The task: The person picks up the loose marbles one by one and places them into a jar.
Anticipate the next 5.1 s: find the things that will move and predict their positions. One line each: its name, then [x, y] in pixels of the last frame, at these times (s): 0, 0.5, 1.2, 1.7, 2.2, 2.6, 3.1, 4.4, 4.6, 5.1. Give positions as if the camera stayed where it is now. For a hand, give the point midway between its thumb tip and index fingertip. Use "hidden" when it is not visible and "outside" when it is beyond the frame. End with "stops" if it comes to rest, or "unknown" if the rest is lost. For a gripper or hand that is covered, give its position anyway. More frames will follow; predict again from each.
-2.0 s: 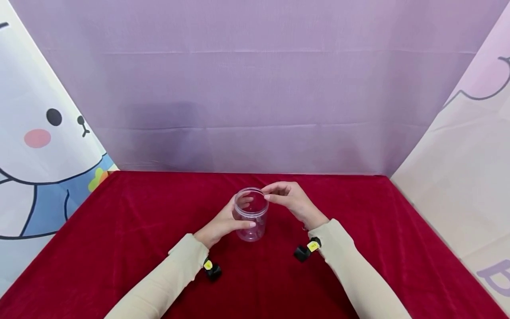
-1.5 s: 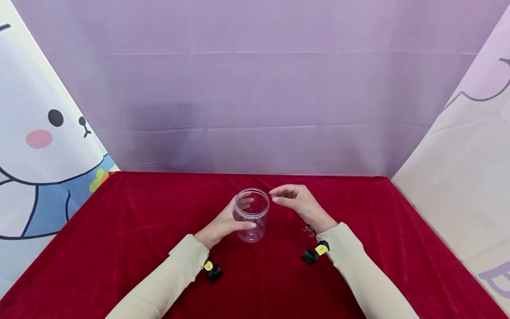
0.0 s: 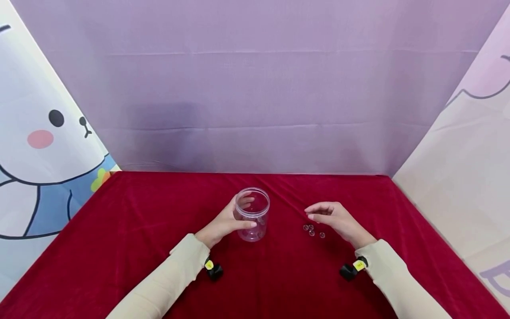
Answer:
clear glass marble: [322, 235] [322, 235] [322, 235] [322, 235] [322, 234] [322, 234] [322, 233] [320, 221] [318, 219] [312, 212]
right hand: [307, 214] [315, 223] [320, 230] [320, 233] [319, 235] [319, 237] [320, 236] [317, 222] [315, 219] [309, 213]

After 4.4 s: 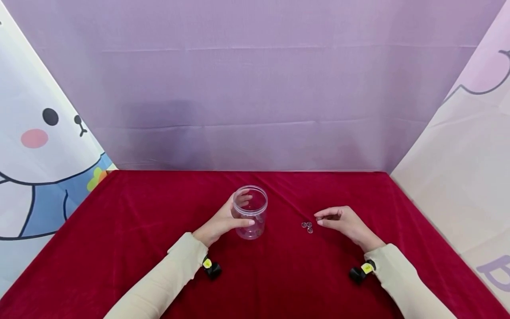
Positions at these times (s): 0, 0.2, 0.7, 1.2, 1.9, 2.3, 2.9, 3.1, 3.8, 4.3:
clear glass marble: [319, 219] [317, 216] [311, 210] [305, 207] [295, 202] [291, 200] [284, 196] [281, 195] [274, 193] [268, 194]
right hand: [316, 220] [314, 217] [308, 211] [301, 208] [292, 204] [288, 201] [281, 197] [277, 196] [270, 194] [264, 195]

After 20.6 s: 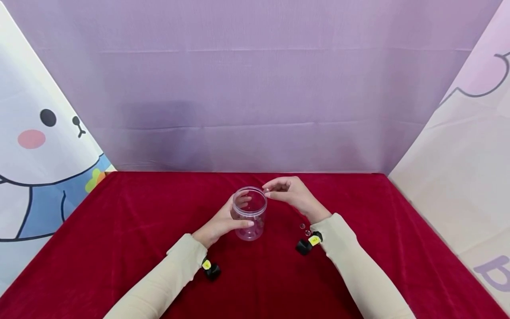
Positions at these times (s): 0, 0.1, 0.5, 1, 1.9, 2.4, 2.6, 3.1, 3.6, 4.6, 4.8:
right hand: [263, 191] [261, 192] [258, 194] [257, 196] [263, 196] [278, 203] [285, 207] [296, 214] [303, 220] [308, 230] [308, 231]

